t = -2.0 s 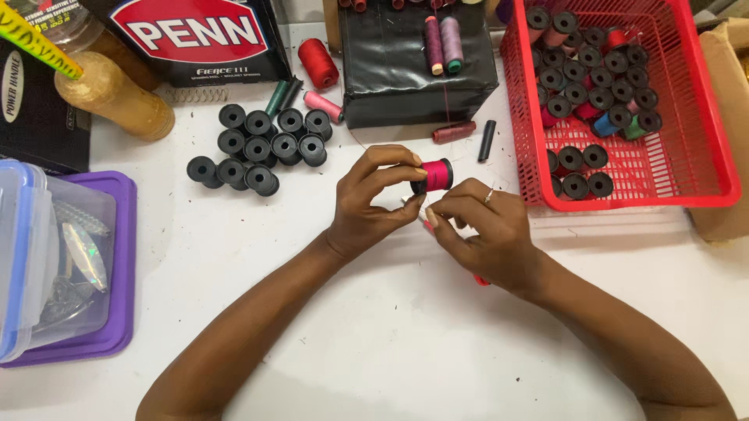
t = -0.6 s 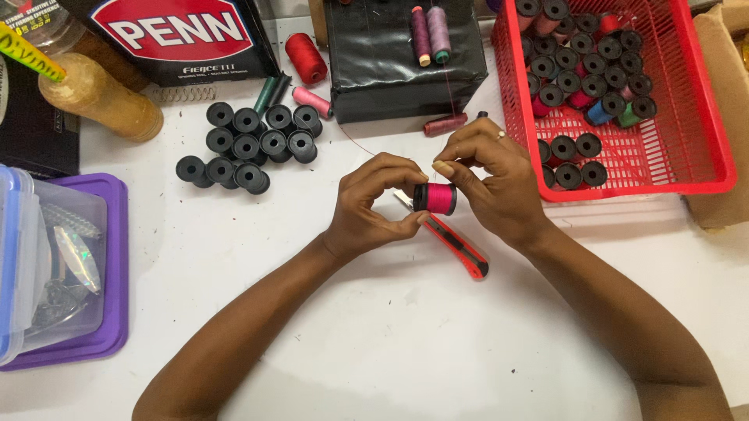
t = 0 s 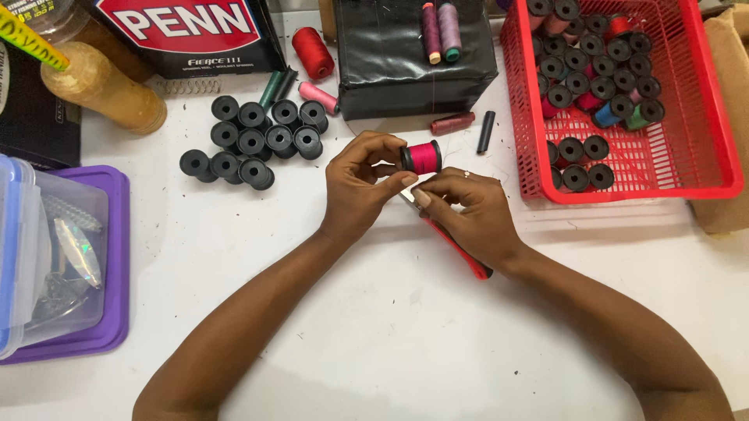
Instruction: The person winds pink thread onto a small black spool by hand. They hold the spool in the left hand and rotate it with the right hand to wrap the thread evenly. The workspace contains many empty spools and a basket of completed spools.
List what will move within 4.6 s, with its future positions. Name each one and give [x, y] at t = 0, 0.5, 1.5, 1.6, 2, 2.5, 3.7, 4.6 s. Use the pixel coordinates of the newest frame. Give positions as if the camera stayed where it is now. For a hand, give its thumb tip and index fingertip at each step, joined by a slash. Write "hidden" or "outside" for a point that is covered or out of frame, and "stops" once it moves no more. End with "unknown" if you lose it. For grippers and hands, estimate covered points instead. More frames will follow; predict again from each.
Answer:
black spool with pink thread: [423, 158] [434, 169] [429, 160] [424, 156] [422, 151] [437, 169] [417, 148] [444, 185]
left hand: [415, 173]/[402, 145] [433, 187]/[416, 154] [418, 174]/[409, 145] [414, 168]/[403, 141] [413, 162]/[401, 140] [432, 184]/[419, 155] [407, 159]/[399, 140] [437, 195]/[428, 168]
right hand: [419, 197]/[416, 194] [447, 179]/[450, 181] [427, 174]/[420, 174] [426, 179]/[419, 180] [427, 191]/[422, 186] [455, 169]/[455, 173] [423, 193]/[425, 195] [453, 143]/[455, 148]

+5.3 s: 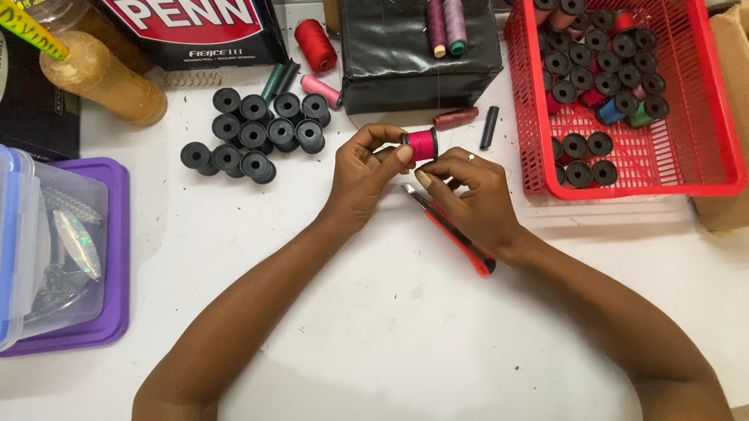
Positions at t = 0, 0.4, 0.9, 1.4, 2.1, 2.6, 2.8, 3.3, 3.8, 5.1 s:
black spool with pink thread: [420, 145] [425, 149] [442, 181] [428, 159] [428, 154] [441, 181] [436, 174] [418, 143] [425, 149] [429, 157]
left hand: [408, 150]/[401, 134] [415, 156]/[405, 141] [433, 189]/[423, 166] [417, 163]/[412, 145] [417, 160]/[410, 144] [432, 185]/[425, 169] [426, 175]/[421, 162] [404, 148]/[401, 136] [414, 154]/[407, 138] [417, 164]/[413, 144]
right hand: [420, 179]/[418, 174] [429, 181]/[430, 181] [449, 144]/[451, 150] [427, 167]/[423, 169] [442, 175]/[444, 174] [445, 136]/[448, 140] [435, 144]/[437, 145] [422, 183]/[415, 173] [435, 191]/[435, 189] [427, 165]/[424, 165]

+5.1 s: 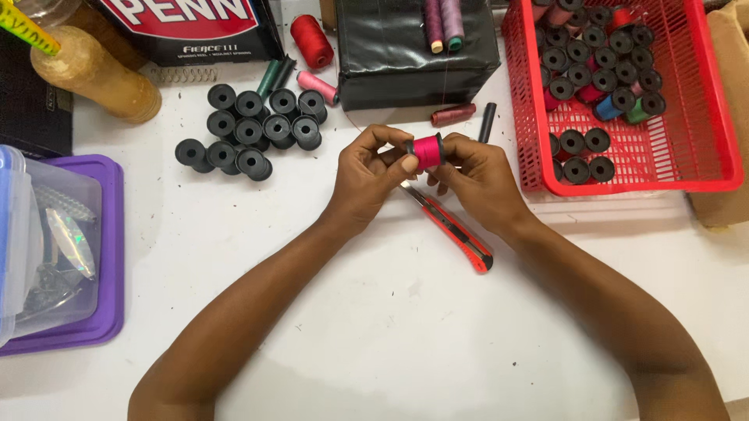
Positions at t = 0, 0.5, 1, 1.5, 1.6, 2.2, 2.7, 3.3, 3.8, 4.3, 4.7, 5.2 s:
black spool with pink thread: [426, 152] [423, 146] [440, 172] [425, 150] [423, 148] [433, 158] [444, 177] [421, 145] [432, 157] [449, 181] [442, 176] [423, 148]
left hand: [414, 159]/[411, 140] [412, 152]/[404, 134] [431, 180]/[423, 157] [410, 156]/[405, 138] [413, 153]/[408, 133] [425, 165]/[416, 144] [432, 183]/[425, 160] [411, 152]/[403, 134] [423, 164]/[413, 143] [439, 190]/[432, 166] [433, 184]/[425, 158] [411, 152]/[406, 134]
right hand: [425, 161]/[421, 161] [429, 184]/[427, 184] [452, 137]/[452, 142] [425, 163]/[419, 163] [421, 170]/[418, 168] [445, 168]/[445, 168] [445, 137]/[447, 140] [424, 178]/[417, 176] [454, 172]/[453, 172] [461, 130]/[465, 139] [439, 139]/[438, 142] [420, 179]/[416, 182]

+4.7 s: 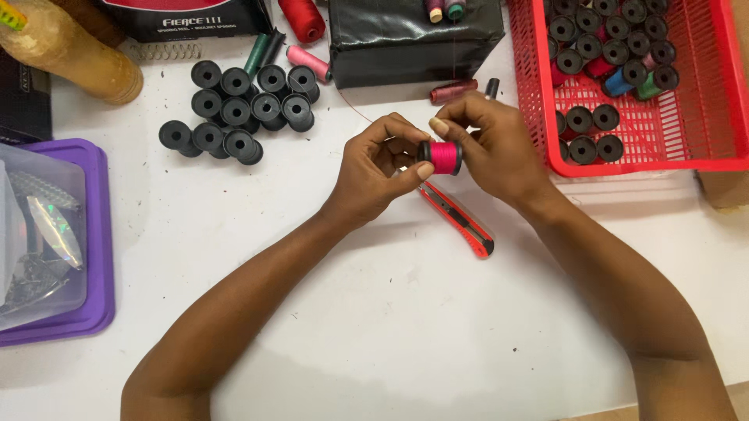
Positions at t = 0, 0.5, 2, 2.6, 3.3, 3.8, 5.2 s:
black spool with pink thread: [441, 158] [421, 129] [422, 129] [444, 157] [421, 127] [429, 135] [426, 134]
left hand: [432, 167]/[423, 139] [408, 133]/[403, 115] [407, 132]/[405, 115] [430, 160]/[421, 144] [407, 135]/[400, 116] [417, 141]/[411, 119] [419, 149]/[416, 125]
right hand: [437, 119]/[436, 123] [418, 162]/[414, 165] [418, 167]/[415, 167] [457, 117]/[465, 130] [418, 159]/[415, 159] [451, 156]/[450, 157] [441, 167]/[441, 170]

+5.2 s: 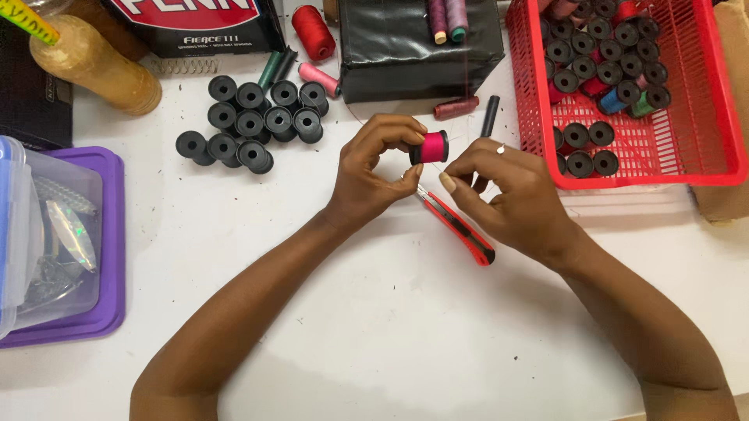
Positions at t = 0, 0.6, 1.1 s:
black spool with pink thread: [431, 147] [448, 173] [427, 145]
left hand: [424, 162]/[421, 139] [441, 187]/[440, 169] [419, 157]/[418, 145]
right hand: [445, 179]/[444, 182] [446, 135]/[443, 136] [427, 176]/[420, 176]

